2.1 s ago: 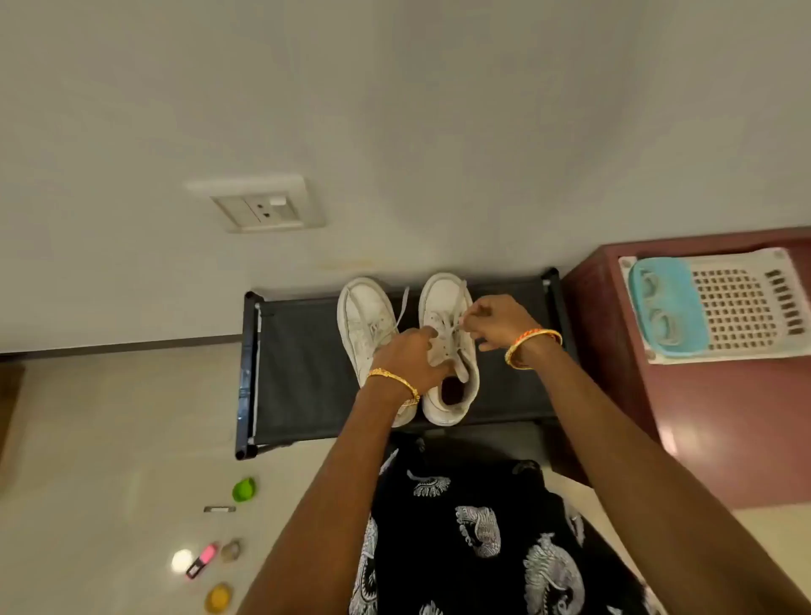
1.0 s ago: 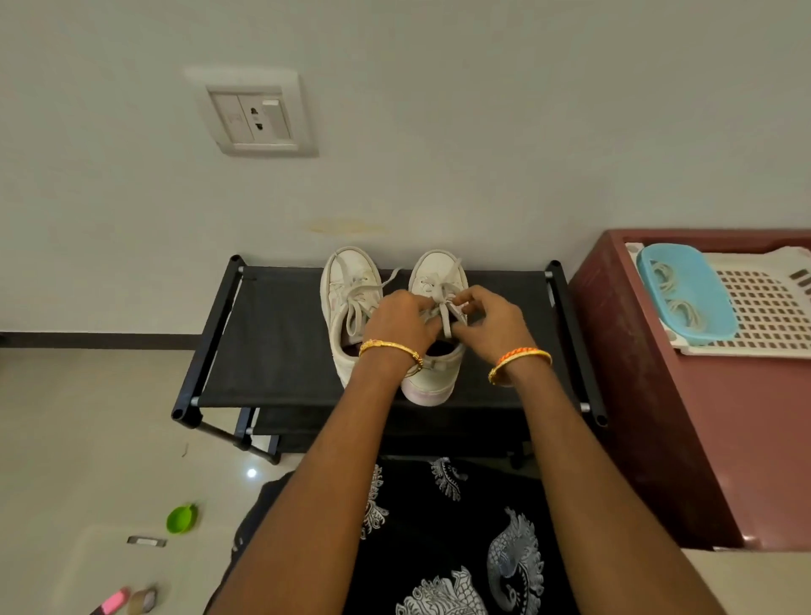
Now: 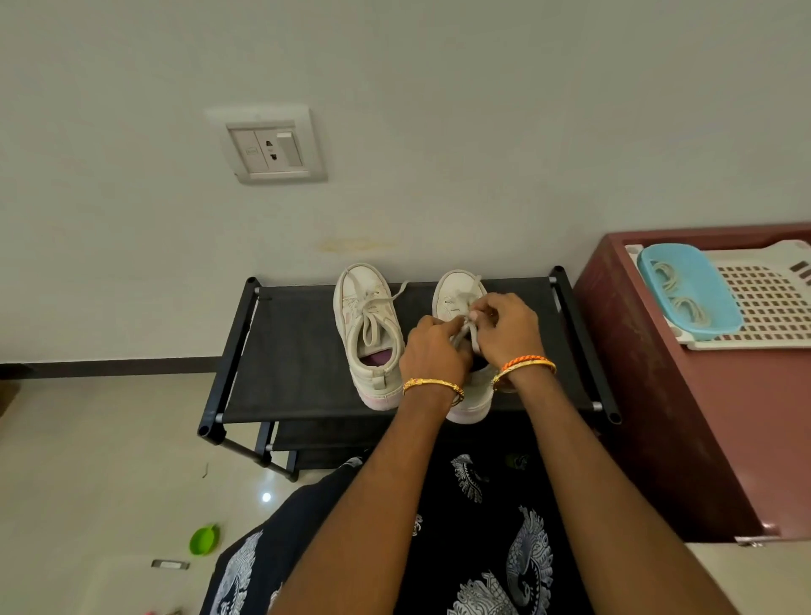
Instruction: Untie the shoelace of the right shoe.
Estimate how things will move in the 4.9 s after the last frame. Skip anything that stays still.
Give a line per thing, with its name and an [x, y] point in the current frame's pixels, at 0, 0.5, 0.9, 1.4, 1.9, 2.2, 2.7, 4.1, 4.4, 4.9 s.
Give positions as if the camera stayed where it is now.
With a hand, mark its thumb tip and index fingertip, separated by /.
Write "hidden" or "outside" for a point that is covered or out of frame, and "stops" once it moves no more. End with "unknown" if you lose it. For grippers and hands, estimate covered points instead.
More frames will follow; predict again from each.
white shoelace: [466, 326] [463, 318] [476, 313] [487, 291] [467, 319] [467, 316] [465, 313] [494, 306] [497, 303] [469, 317]
left hand: [466, 333]/[463, 320] [469, 332]/[460, 304] [466, 331]/[464, 314] [462, 331]/[460, 315] [468, 329]/[466, 317] [466, 318]/[464, 318] [463, 319]/[455, 312] [465, 311]/[461, 318] [439, 297]/[445, 291] [339, 285]/[298, 300]
right hand: [477, 309]/[470, 311] [463, 312]/[465, 309] [481, 293]/[479, 293] [554, 242]/[548, 239] [480, 328]/[474, 313] [476, 323]/[473, 316] [481, 322]/[482, 316] [539, 276]/[539, 289] [560, 274]/[554, 274] [560, 268]/[559, 266]

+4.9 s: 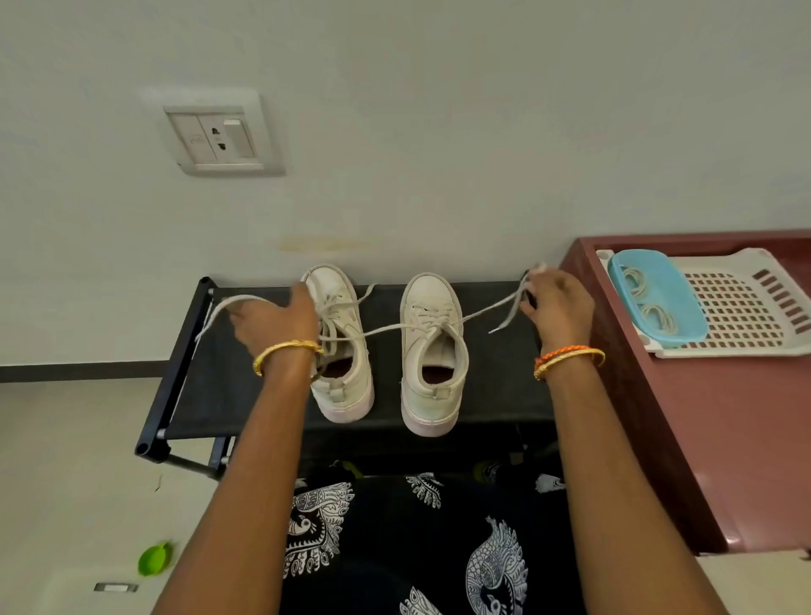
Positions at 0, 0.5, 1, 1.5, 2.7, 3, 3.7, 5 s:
white shoelace: [437, 323] [458, 329] [460, 322] [430, 320] [439, 321] [414, 313] [428, 325] [432, 316]
left hand: [296, 288]/[253, 303] [443, 330]/[449, 314] [453, 318]/[448, 309] [419, 313]/[418, 317] [420, 305]/[422, 307] [373, 294]/[369, 291] [434, 322]/[432, 321] [419, 311]/[414, 316]
right hand: [531, 273]/[531, 271] [452, 332]/[462, 328] [457, 326]/[463, 335] [449, 329]/[460, 334] [454, 346]/[462, 337] [452, 346]/[463, 337] stops

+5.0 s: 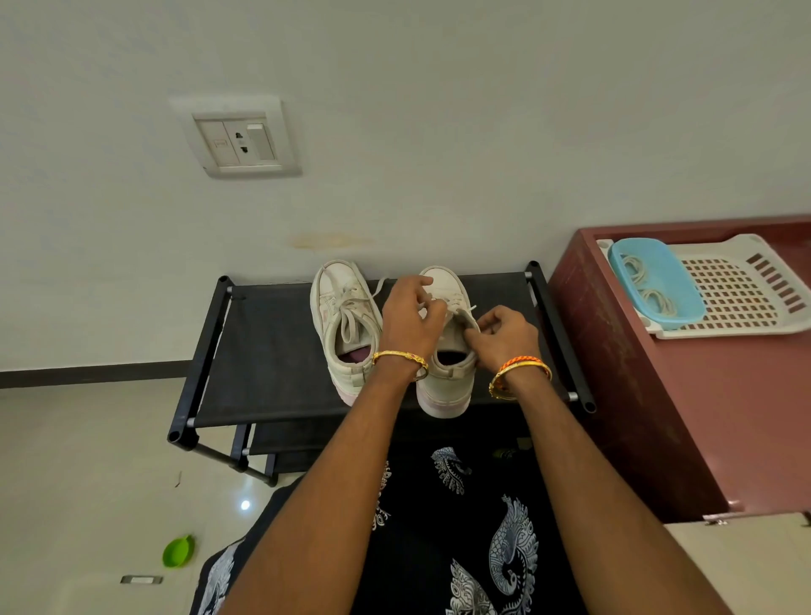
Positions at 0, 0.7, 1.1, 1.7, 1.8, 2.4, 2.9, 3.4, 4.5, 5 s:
white shoelace: [446, 303] [423, 292] [441, 315] [443, 310] [444, 310] [441, 308] [445, 303] [434, 307] [436, 310] [453, 322]
left hand: [433, 299]/[429, 303] [398, 291]/[383, 279] [441, 332]/[432, 334] [431, 327]/[428, 332] [432, 328]/[429, 330] [433, 328]/[427, 328] [427, 328]/[423, 324] [429, 328]/[425, 327] [428, 325]/[423, 329] [427, 330]/[423, 320]
right hand: [467, 330]/[476, 329] [465, 330]/[470, 311] [455, 314]/[453, 308] [475, 311]/[465, 310] [479, 313]/[468, 311] [445, 326]/[448, 325] [470, 282]/[476, 276] [443, 322]/[444, 312] [444, 315]/[442, 309] [483, 340]/[473, 343]

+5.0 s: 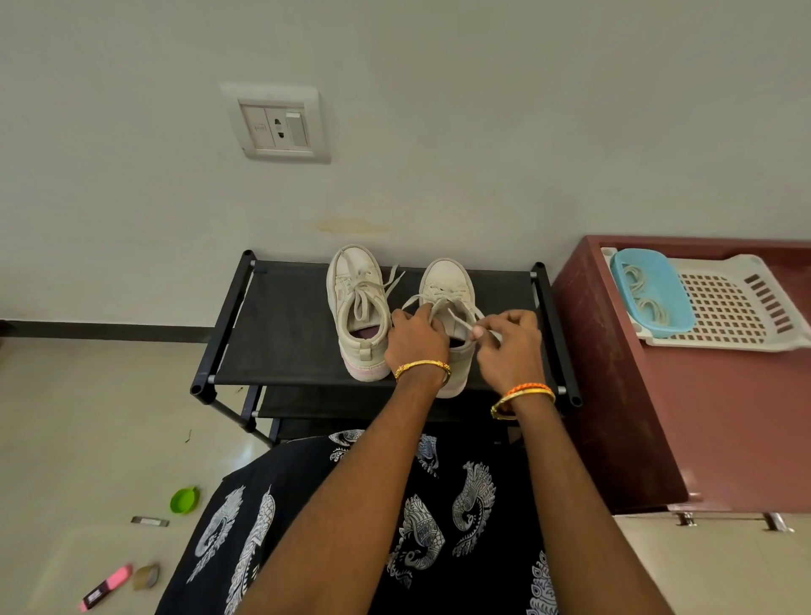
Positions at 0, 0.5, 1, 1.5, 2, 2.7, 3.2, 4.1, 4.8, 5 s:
white shoelace: [456, 311] [486, 299] [455, 297] [459, 296] [450, 295] [463, 296] [426, 284] [450, 291] [445, 295] [451, 294]
left hand: [432, 316]/[429, 307] [433, 314]/[428, 308] [444, 305]/[436, 289] [453, 294]/[451, 297] [421, 289]/[428, 290] [451, 293]/[450, 296] [386, 261]/[399, 261] [448, 294]/[441, 295] [445, 293]/[442, 290] [462, 290]/[453, 294]
right hand: [482, 329]/[472, 331] [506, 275]/[542, 242] [465, 306]/[470, 304] [464, 308]/[473, 311] [456, 315]/[473, 311] [465, 310]/[477, 305] [466, 311]/[477, 300] [462, 304]/[469, 303] [462, 314]/[475, 311] [465, 311]/[477, 310]

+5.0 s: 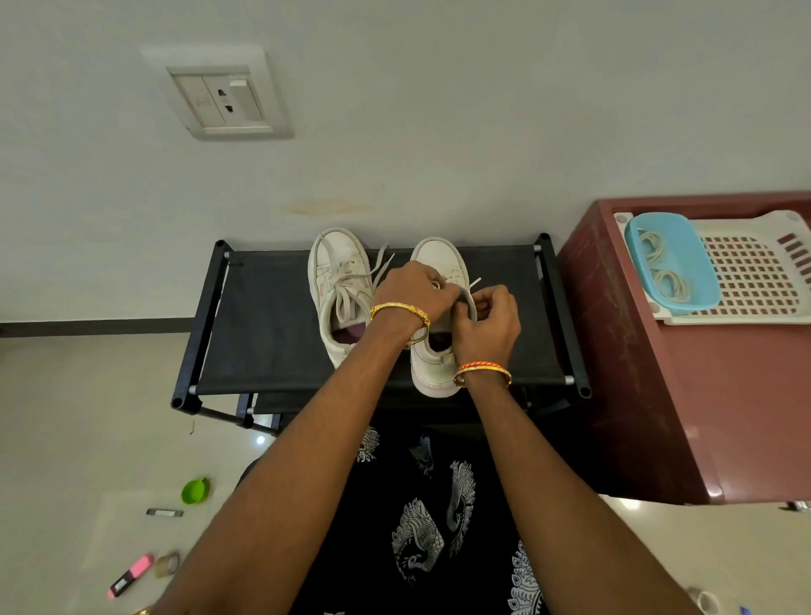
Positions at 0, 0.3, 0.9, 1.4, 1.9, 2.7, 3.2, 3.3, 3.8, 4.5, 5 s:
white shoelace: [442, 283] [441, 282] [421, 287] [418, 293] [426, 287] [437, 285] [432, 289] [432, 288] [448, 285] [435, 291] [437, 287]
left hand: [454, 279]/[444, 281] [448, 279]/[440, 284] [360, 265]/[366, 268] [406, 297]/[410, 291] [433, 306]/[417, 321] [434, 308]/[423, 315] [430, 305]/[422, 322] [428, 303]/[424, 314] [428, 301]/[418, 308] [425, 309]/[416, 308] [428, 309]/[417, 310]
right hand: [458, 301]/[472, 300] [460, 302]/[472, 303] [455, 300]/[471, 298] [452, 300]/[448, 284] [446, 294]/[438, 288] [463, 266]/[462, 262] [440, 295]/[437, 286] [440, 291]/[438, 289] [471, 245]/[476, 242] [448, 286]/[445, 292] [445, 291]/[447, 277]

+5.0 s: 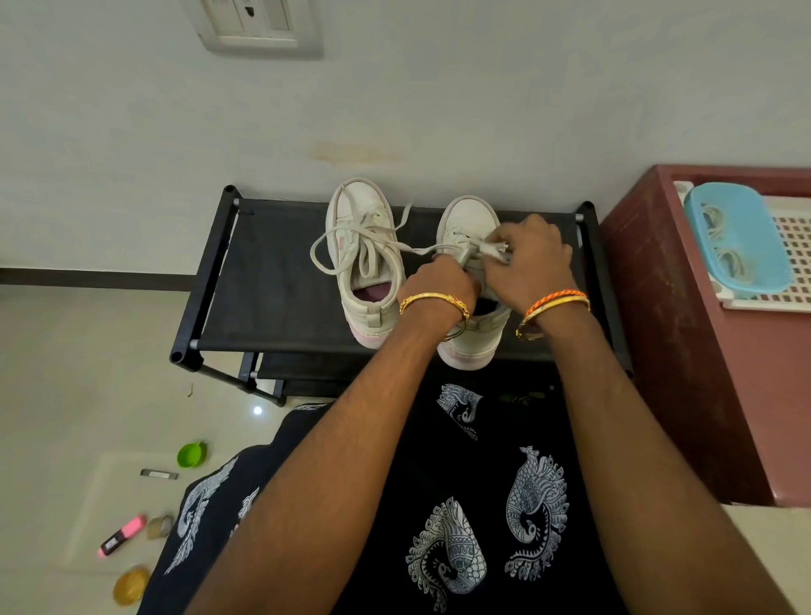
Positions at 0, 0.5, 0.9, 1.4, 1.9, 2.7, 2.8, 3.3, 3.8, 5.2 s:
white shoelace: [475, 247] [479, 247] [479, 245] [477, 246] [512, 249] [497, 250] [496, 249] [477, 235] [475, 237] [488, 245]
left hand: [462, 272]/[447, 274] [463, 274]/[445, 271] [463, 274]/[444, 270] [466, 270]/[448, 273] [466, 267]/[452, 282] [478, 236]/[478, 230] [480, 232]/[478, 229] [462, 221]/[460, 224] [483, 226]/[480, 231] [485, 241]/[481, 239]
right hand: [485, 251]/[487, 237] [492, 250]/[490, 248] [493, 227]/[504, 228] [479, 257]/[483, 257] [541, 242]/[559, 240] [502, 269]/[512, 268] [502, 268]/[511, 269] [492, 262]/[505, 272] [496, 267]/[509, 271] [491, 270]/[501, 270]

